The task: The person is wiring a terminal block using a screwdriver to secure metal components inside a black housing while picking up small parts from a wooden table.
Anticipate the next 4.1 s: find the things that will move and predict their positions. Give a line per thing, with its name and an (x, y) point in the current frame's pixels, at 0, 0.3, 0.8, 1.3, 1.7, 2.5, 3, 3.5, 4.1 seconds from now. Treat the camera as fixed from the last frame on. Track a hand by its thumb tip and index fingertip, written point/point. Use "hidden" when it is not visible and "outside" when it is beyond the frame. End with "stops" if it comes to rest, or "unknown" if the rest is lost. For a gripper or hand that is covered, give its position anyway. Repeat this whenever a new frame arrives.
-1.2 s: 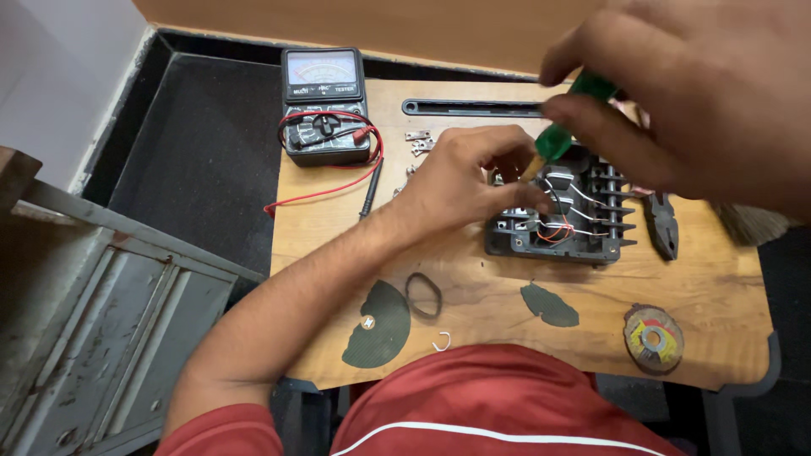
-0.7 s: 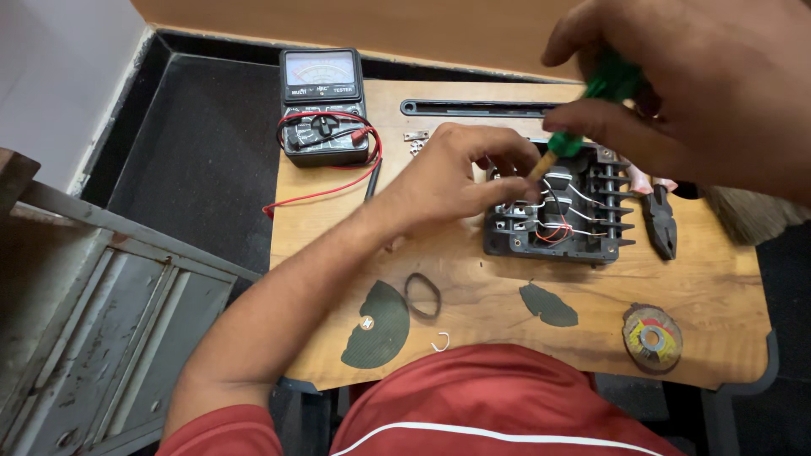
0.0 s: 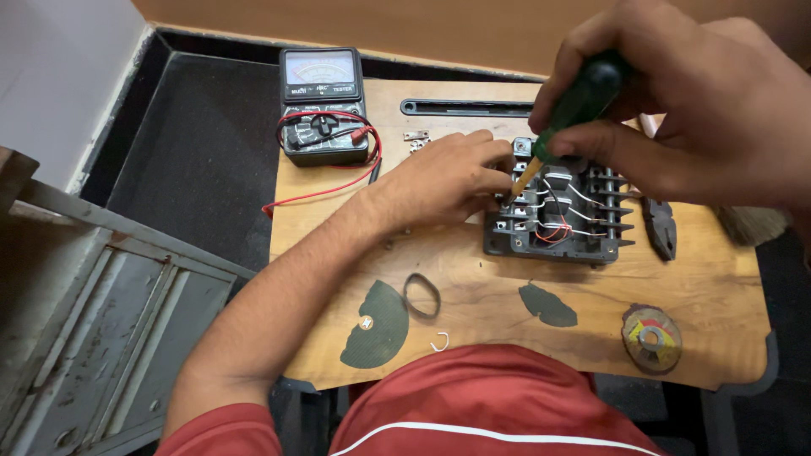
green-handled screwdriver: (560, 130) (589, 98) (628, 52) (573, 89) (575, 88) (560, 97) (567, 90) (541, 107) (558, 96)
black terminal block housing: (558, 205) (558, 205) (558, 205) (558, 205) (558, 205) (564, 185) (564, 176) (555, 195) (553, 200)
left hand: (489, 212)/(511, 193) (488, 193)/(511, 176) (408, 168)/(415, 160) (437, 150)/(443, 145) (492, 166)/(504, 153) (524, 210)/(521, 153) (549, 237)/(504, 112) (517, 245)/(515, 122) (525, 156)/(536, 125)
right hand: (561, 143)/(568, 67) (608, 91)/(612, 44) (645, 37)/(626, 46) (566, 73)/(601, 10) (573, 73)/(589, 40) (586, 6)/(586, 68) outside/(615, 43) (555, 90)/(564, 81) (641, 39)/(597, 79)

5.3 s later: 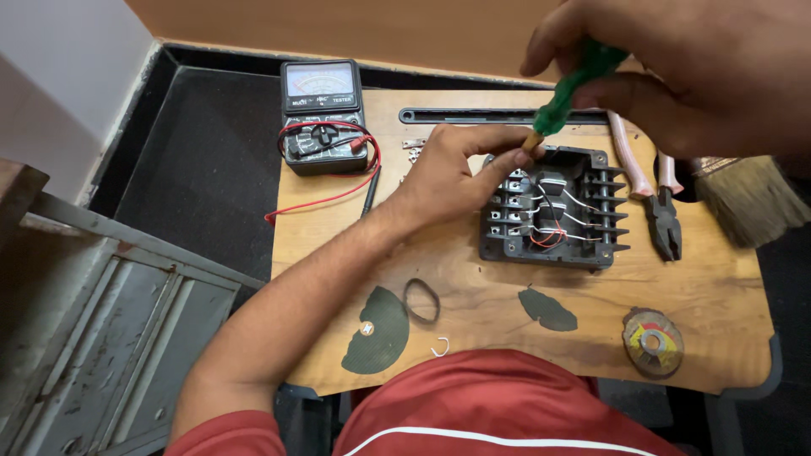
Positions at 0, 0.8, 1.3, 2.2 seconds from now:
green-handled screwdriver: (561, 104) (546, 110) (540, 104) (551, 96)
right hand: (572, 96)/(552, 49) (563, 115)/(568, 49) (555, 89)/(561, 41) (561, 87)/(543, 41)

